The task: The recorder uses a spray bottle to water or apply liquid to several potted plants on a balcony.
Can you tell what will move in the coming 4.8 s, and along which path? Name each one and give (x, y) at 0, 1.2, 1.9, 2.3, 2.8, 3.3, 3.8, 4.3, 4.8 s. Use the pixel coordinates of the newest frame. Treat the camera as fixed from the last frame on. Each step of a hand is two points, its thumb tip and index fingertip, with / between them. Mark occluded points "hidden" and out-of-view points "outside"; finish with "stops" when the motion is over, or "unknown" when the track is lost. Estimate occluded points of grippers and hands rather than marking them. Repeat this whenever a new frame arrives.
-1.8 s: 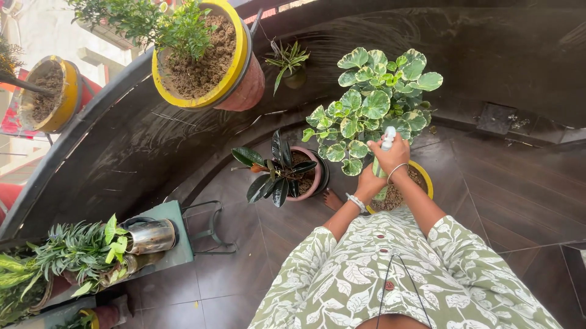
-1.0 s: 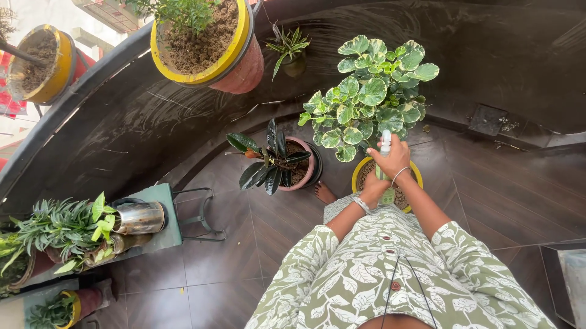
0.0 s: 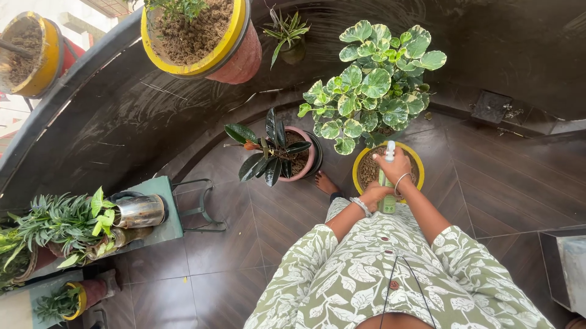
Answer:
green spray bottle with white nozzle: (388, 179) (385, 171) (386, 159) (406, 160) (414, 148) (387, 139) (391, 128) (410, 138) (414, 132)
left hand: (399, 192)/(400, 186) (394, 188)/(395, 179) (392, 182)/(388, 164) (413, 180)/(405, 161) (422, 176)/(412, 154) (409, 158)/(403, 129) (382, 111)/(373, 94) (409, 110)/(400, 106) (417, 106)/(404, 105)
right hand: (374, 155)/(387, 156) (373, 149)/(386, 144) (372, 149)/(390, 141) (394, 147)/(408, 133) (405, 139)/(416, 112) (402, 166)/(401, 131) (410, 156)/(402, 126) (417, 164)/(408, 147) (424, 157)/(411, 145)

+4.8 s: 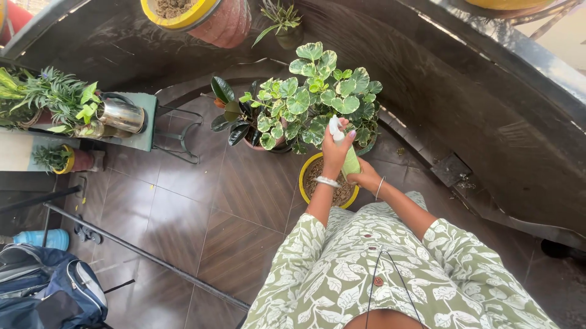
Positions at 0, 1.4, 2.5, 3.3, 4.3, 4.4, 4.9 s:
green spray bottle with white nozzle: (346, 152) (360, 152) (362, 152) (364, 153) (361, 153) stops
left hand: (352, 130)/(345, 124) (369, 134)/(353, 131) (373, 141)/(352, 134) (377, 145)/(350, 127) (373, 143)/(348, 127) (374, 142)/(350, 129) (370, 144)/(352, 135)
right hand: (348, 178)/(346, 162) (361, 181)/(358, 174) (367, 182)/(362, 172) (370, 184)/(364, 175) stops

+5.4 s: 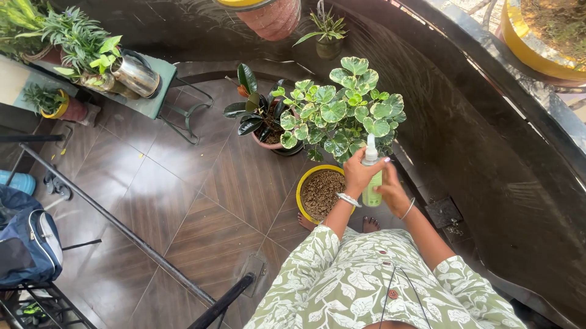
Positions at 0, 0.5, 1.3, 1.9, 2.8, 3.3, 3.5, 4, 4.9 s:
green spray bottle with white nozzle: (372, 173) (375, 182) (378, 180) (370, 187) (368, 188) (370, 188) (370, 189) (371, 189) (373, 174)
left hand: (385, 160)/(370, 149) (368, 165)/(372, 147) (385, 204)/(373, 182) (377, 208)/(365, 193) (375, 211)/(364, 195) (374, 210)/(365, 196) (374, 210)/(364, 194) (372, 210)/(363, 192) (367, 198)/(361, 177)
right hand: (375, 191)/(373, 163) (373, 158)/(376, 148) (372, 163)/(378, 159) (365, 169)/(369, 166) (364, 170)/(367, 166) (369, 171)/(372, 167) (371, 171)/(374, 169) (372, 171)/(377, 168) (367, 158)/(376, 147)

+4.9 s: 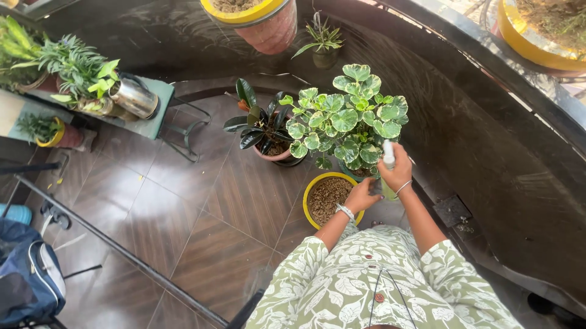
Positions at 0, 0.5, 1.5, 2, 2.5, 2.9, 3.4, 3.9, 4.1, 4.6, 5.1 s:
green spray bottle with white nozzle: (389, 172) (392, 170) (430, 144) (430, 153) (406, 164) (430, 162) (438, 154) (443, 154) (444, 151) stops
left hand: (383, 198)/(374, 177) (380, 198)/(373, 180) (428, 176)/(413, 164) (439, 168)/(403, 139) (420, 166)/(388, 144) (447, 144)/(424, 129) (445, 130)/(428, 134) (460, 142)/(430, 135) (467, 145)/(434, 128) (462, 148)/(436, 135) (454, 143)/(430, 129)
right hand: (382, 156)/(390, 144) (384, 147)/(391, 145) (413, 123)/(417, 118) (412, 136)/(414, 129) (412, 195)/(413, 153) (424, 188)/(422, 166) (439, 179)/(432, 171) (445, 180)/(437, 175) (442, 180)/(436, 169) (437, 182)/(430, 171) (439, 178)/(431, 167)

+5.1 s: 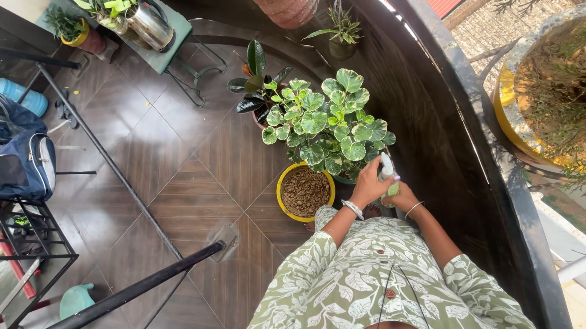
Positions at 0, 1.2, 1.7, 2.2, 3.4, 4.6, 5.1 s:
left hand: (395, 178)/(380, 156) (386, 167)/(378, 157) (390, 167)/(384, 158) (389, 165)/(384, 158) (381, 164)/(374, 160) (385, 175)/(383, 156) (386, 197)/(379, 176)
right hand: (383, 204)/(383, 190) (382, 200)/(381, 188) (381, 200)/(382, 188) (380, 201)/(380, 188) (376, 201)/(376, 194) (375, 175)/(377, 154) (372, 156)/(376, 160)

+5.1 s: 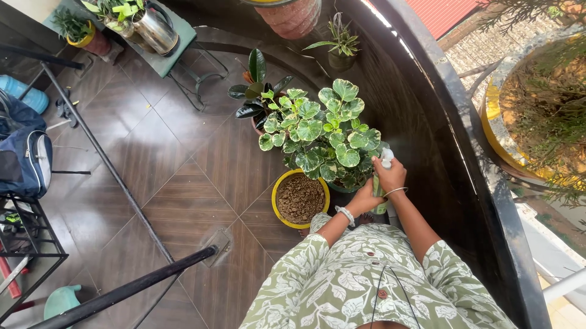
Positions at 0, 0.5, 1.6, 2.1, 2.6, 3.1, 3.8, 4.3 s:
green spray bottle with white nozzle: (382, 179) (381, 184) (381, 175) (381, 150) (377, 136) (371, 139) (387, 115) (389, 121)
left hand: (387, 199)/(379, 178) (387, 202)/(383, 183) (386, 190)/(381, 175) (387, 167)/(377, 151) (381, 160)/(370, 149) (367, 166)/(364, 151) (392, 152)/(381, 136) (400, 153)/(391, 144)
right hand: (373, 158)/(378, 162) (369, 163)/(377, 166) (370, 151)/(378, 153) (369, 126)/(377, 126) (366, 109)/(374, 112) (366, 110)/(374, 116) (375, 86)/(384, 87) (371, 101)/(384, 104)

